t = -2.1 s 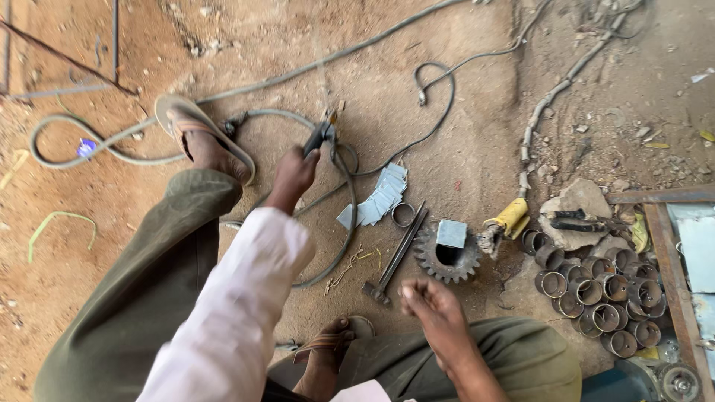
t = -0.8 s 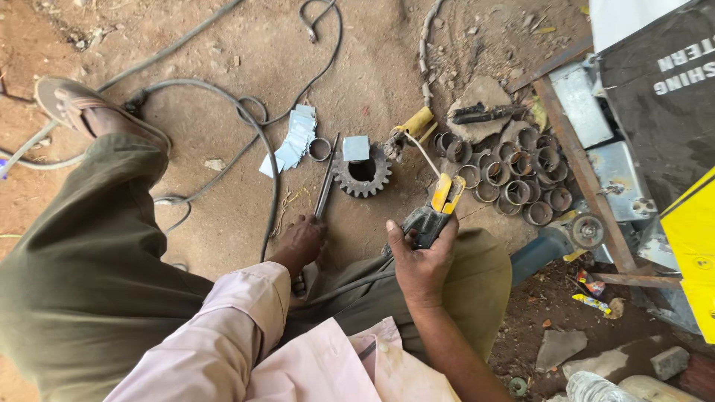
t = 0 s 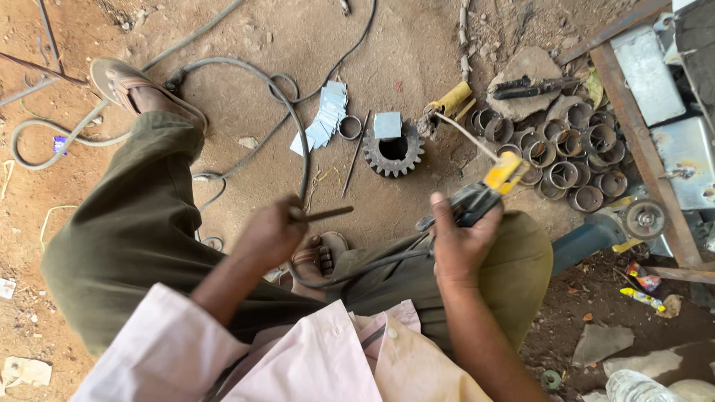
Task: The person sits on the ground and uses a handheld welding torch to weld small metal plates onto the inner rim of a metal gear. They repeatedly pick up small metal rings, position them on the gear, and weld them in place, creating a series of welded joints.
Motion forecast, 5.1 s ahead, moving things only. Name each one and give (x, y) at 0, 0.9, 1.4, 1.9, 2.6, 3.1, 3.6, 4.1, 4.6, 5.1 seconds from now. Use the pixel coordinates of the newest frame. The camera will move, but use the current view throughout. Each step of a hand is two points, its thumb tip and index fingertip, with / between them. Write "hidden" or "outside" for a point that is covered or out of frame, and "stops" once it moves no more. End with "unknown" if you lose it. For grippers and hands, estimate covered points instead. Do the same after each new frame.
yellow and black welding electrode holder: (480, 197) (481, 194) (483, 194) (463, 193) (504, 207) (470, 191) (484, 192) (453, 188) (509, 196) (462, 185)
metal ball-peen hammer: (309, 217) (378, 115) (399, 104) (404, 102) (408, 102) (405, 100) (406, 97) stops
left hand: (301, 218)/(302, 216) (365, 114)/(363, 113) (389, 113)/(381, 107) (395, 117)/(385, 104) (392, 113)/(386, 98) (393, 111)/(385, 98) (395, 108)/(385, 98) (405, 107)/(386, 100) stops
right hand: (437, 197)/(471, 190) (434, 197)/(468, 192) (433, 199)/(472, 187) (413, 204)/(454, 187) (478, 195)/(492, 197) (422, 201)/(463, 187) (437, 199)/(471, 187) (412, 203)/(451, 178) (479, 187)/(494, 185) (416, 200)/(459, 178)

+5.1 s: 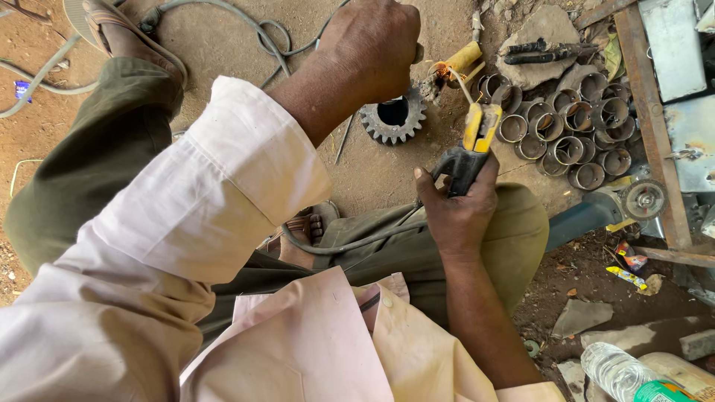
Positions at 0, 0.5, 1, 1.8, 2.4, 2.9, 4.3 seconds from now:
yellow and black welding electrode holder: (470, 155) (463, 154) (495, 155) (447, 161) (471, 171) (462, 170) (471, 172)
right hand: (420, 170)/(468, 147) (418, 172)/(461, 150) (443, 165)/(485, 151) (406, 183)/(456, 143) (421, 188)/(462, 171) (414, 190)/(452, 169) (416, 189)/(457, 170)

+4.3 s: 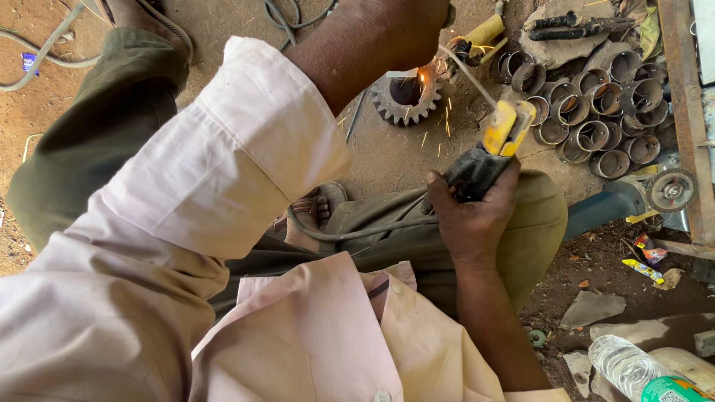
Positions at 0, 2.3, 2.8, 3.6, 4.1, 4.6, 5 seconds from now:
yellow and black welding electrode holder: (490, 157) (459, 159) (458, 163) (522, 198) (539, 185) (540, 183) (535, 179)
metal ball-peen hammer: (449, 16) hidden hidden (391, 54) (330, 148) (360, 130) (360, 130)
small square metal plate: (402, 71) (402, 71) (402, 71) (402, 71) (402, 71) (420, 59) (408, 64)
right hand: (430, 174)/(475, 155) (412, 184)/(452, 154) (411, 187)/(450, 161) (465, 201)/(514, 181) (488, 189)/(535, 166) (490, 185)/(535, 164) (485, 182)/(529, 159)

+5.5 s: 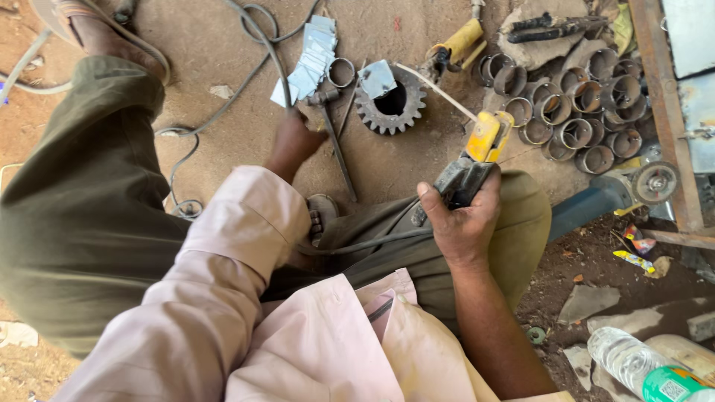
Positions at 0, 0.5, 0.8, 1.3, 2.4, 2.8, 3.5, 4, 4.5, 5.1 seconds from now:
yellow and black welding electrode holder: (474, 168) (482, 173) (482, 167) (466, 160) (458, 153) (455, 154) (473, 158) (466, 152) (477, 163) (484, 161)
metal ball-peen hammer: (336, 143) (325, 149) (287, 95) (346, 33) (348, 42) (340, 43) (343, 44) (349, 42) (286, 107) (288, 145)
left hand: (331, 134)/(302, 113) (330, 145)/(325, 141) (313, 103)/(302, 82) (360, 45)/(359, 33) (365, 52)/(364, 49) (359, 49)/(362, 48) (364, 53)/(365, 41) (371, 49)/(369, 43) (290, 103)/(285, 101) (393, 84)/(350, 72)
right hand: (423, 189)/(458, 169) (432, 190)/(467, 171) (432, 186)/(468, 165) (417, 180)/(455, 159) (411, 174)/(446, 152) (411, 174)/(445, 151) (422, 175)/(462, 153) (418, 171)/(454, 152) (428, 177)/(465, 155) (433, 178)/(476, 148)

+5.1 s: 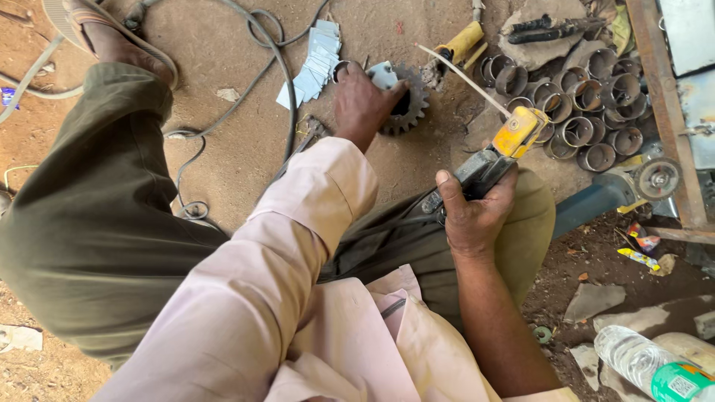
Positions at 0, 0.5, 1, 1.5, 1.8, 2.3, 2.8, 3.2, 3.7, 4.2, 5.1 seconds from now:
yellow and black welding electrode holder: (494, 161) (497, 157) (496, 156) (496, 156) (478, 157) (474, 152) (474, 153) (473, 151) (484, 155) (477, 151) (499, 157)
metal ball-peen hammer: (299, 148) (299, 147) (299, 146) (294, 25) (342, 47) (354, 45) (358, 49) (355, 46) (359, 51) (359, 52) (342, 44)
left hand: (402, 88)/(360, 76) (393, 117)/(353, 46) (295, 147)/(291, 146) (305, 27)/(286, 10) (362, 51)/(356, 48) (369, 53)/(368, 52) (376, 55)/(375, 55) (366, 57)/(370, 57) (371, 59)/(372, 56) (373, 60)/(373, 59) (361, 54)/(362, 49)
right hand: (443, 178)/(485, 148) (444, 175)/(484, 147) (442, 177)/(479, 153) (443, 175)/(483, 145) (429, 180)/(466, 156) (425, 177)/(459, 155) (424, 177)/(459, 155) (425, 175)/(461, 151) (433, 176)/(470, 156) (426, 174)/(463, 153) (443, 173)/(488, 142)

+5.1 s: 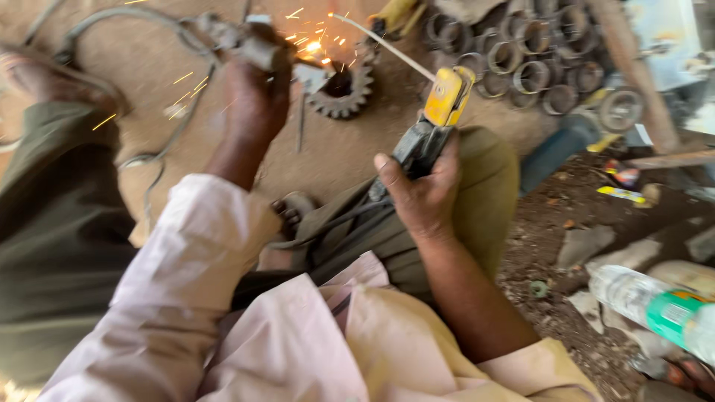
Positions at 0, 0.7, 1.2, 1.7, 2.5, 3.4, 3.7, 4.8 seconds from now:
yellow and black welding electrode holder: (431, 130) (424, 131) (444, 134) (398, 140) (315, 173) (394, 182) (493, 183) (497, 213)
metal ball-peen hammer: (260, 51) (157, 80) (210, 157) (215, 185) stops
left hand: (286, 57)/(285, 52) (172, 85)/(170, 86) (216, 161)/(209, 157) (383, 212)/(391, 150) (304, 236)/(316, 205) (370, 233)/(375, 209) (451, 242)/(459, 222) (310, 146)/(277, 123)
right hand: (381, 157)/(419, 117) (384, 152)/(413, 117) (426, 151)/(430, 119) (412, 170)/(411, 117) (530, 228)/(550, 240) (556, 219)/(567, 212) (514, 273)/(472, 187) (500, 222)/(469, 202)

